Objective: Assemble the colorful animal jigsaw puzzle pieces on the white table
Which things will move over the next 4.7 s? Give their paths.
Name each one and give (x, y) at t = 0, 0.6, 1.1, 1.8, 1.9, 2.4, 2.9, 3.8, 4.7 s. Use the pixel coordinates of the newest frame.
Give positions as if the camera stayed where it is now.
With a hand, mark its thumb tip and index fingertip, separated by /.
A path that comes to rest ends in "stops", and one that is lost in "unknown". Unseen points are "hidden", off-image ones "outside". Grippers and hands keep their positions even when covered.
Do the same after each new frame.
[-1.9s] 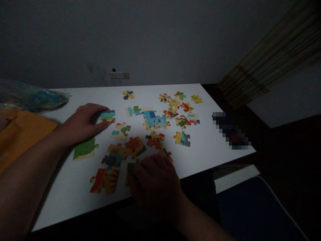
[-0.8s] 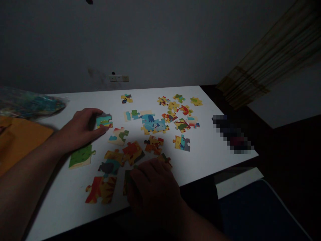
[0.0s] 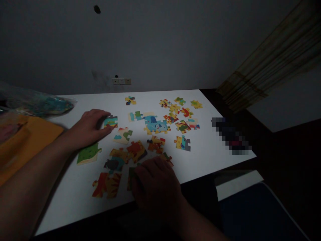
yellow, gray and orange puzzle piece: (167, 159) (167, 159) (167, 159) (167, 159) (167, 159) (167, 159) (167, 159) (166, 161) (177, 153)
left hand: (113, 126)/(112, 118) (114, 128)/(113, 119) (114, 129)/(114, 120) (116, 128)/(114, 120) (116, 128)/(114, 120) (114, 129)/(113, 120) (117, 141)/(114, 140) (117, 173)/(117, 154) (115, 173)/(118, 154)
right hand: (134, 177)/(137, 178) (138, 180)/(138, 186) (139, 181)/(139, 186) (139, 182)/(138, 185) (139, 182)/(138, 185) (139, 180)/(138, 186) (140, 182)/(138, 186) (161, 180)/(155, 177) (137, 192)/(131, 181)

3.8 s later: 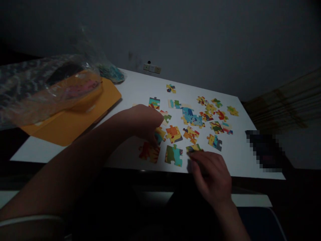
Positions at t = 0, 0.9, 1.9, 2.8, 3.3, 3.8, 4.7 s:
joined teal, gray and orange puzzle section: (159, 136) (159, 136) (187, 145) (186, 145) (185, 146) (187, 147) (190, 152)
green and teal puzzle piece: (174, 155) (166, 151) (169, 152) stops
yellow, gray and orange puzzle piece: (195, 150) (204, 147) stops
left hand: (155, 145)/(153, 130) (153, 144)/(155, 130) (179, 147)/(184, 136) (188, 134)/(189, 136) (182, 135)/(190, 136) (182, 134)/(190, 138) (183, 130)/(190, 133)
right hand: (194, 163)/(191, 159) (171, 165)/(168, 155) (188, 164)/(191, 153) (195, 151)/(188, 144) (196, 152)/(188, 147) (199, 151)/(189, 144) unknown

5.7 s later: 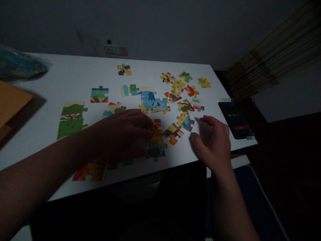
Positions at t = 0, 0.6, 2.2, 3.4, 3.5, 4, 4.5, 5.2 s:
green and yellow puzzle piece with brown branches: (185, 106) (185, 106) (182, 105) (164, 96) (139, 93) (101, 99) (99, 99) (103, 110)
left hand: (145, 149)/(154, 140) (148, 151)/(157, 142) (128, 114)/(137, 115) (35, 46)/(41, 41) (52, 56)/(56, 50) (99, 84)/(104, 86) (92, 80)/(101, 86) (70, 63)/(88, 71)
right hand: (194, 134)/(201, 117) (192, 130)/(194, 119) (182, 111)/(185, 103) (166, 95)/(172, 88) (142, 91)/(148, 81) (105, 103)/(115, 94) (103, 104)/(113, 95) (108, 105)/(109, 103)

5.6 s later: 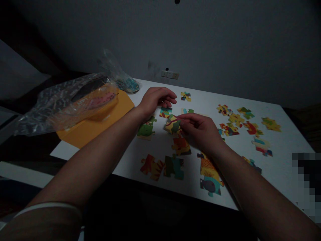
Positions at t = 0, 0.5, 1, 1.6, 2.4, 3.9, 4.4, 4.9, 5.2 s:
green and yellow puzzle piece with brown branches: (173, 125) (173, 128) (189, 109) (196, 106) (204, 104) stops
left hand: (170, 93)/(174, 98) (160, 84)/(164, 90) (162, 107)/(169, 103) (166, 113)/(169, 108) (168, 114)/(172, 108) (173, 112)/(174, 108) (173, 134)/(189, 126) (176, 134)/(186, 130) (188, 151)/(195, 142)
right hand: (178, 123)/(174, 120) (177, 125)/(175, 122) (195, 110)/(199, 107) unknown

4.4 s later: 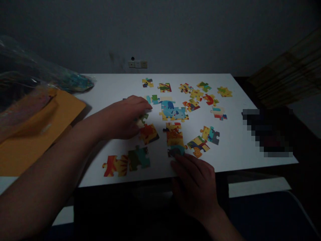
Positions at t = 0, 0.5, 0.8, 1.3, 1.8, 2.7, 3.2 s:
yellow, gray and orange puzzle piece: (198, 146) (198, 146) (197, 147) (198, 174) (188, 141) (188, 142) (194, 139)
left hand: (137, 126)/(152, 113) (140, 125)/(150, 118) (154, 138)/(160, 127) (153, 143)/(164, 132) (158, 145)/(172, 139) (158, 144)/(170, 141) (165, 149)/(178, 139)
right hand: (176, 175)/(172, 164) (203, 171)/(199, 167) (195, 173)/(196, 157) (203, 180)/(194, 171) (196, 150)/(189, 143) (194, 150)/(193, 151) (193, 144)/(204, 131)

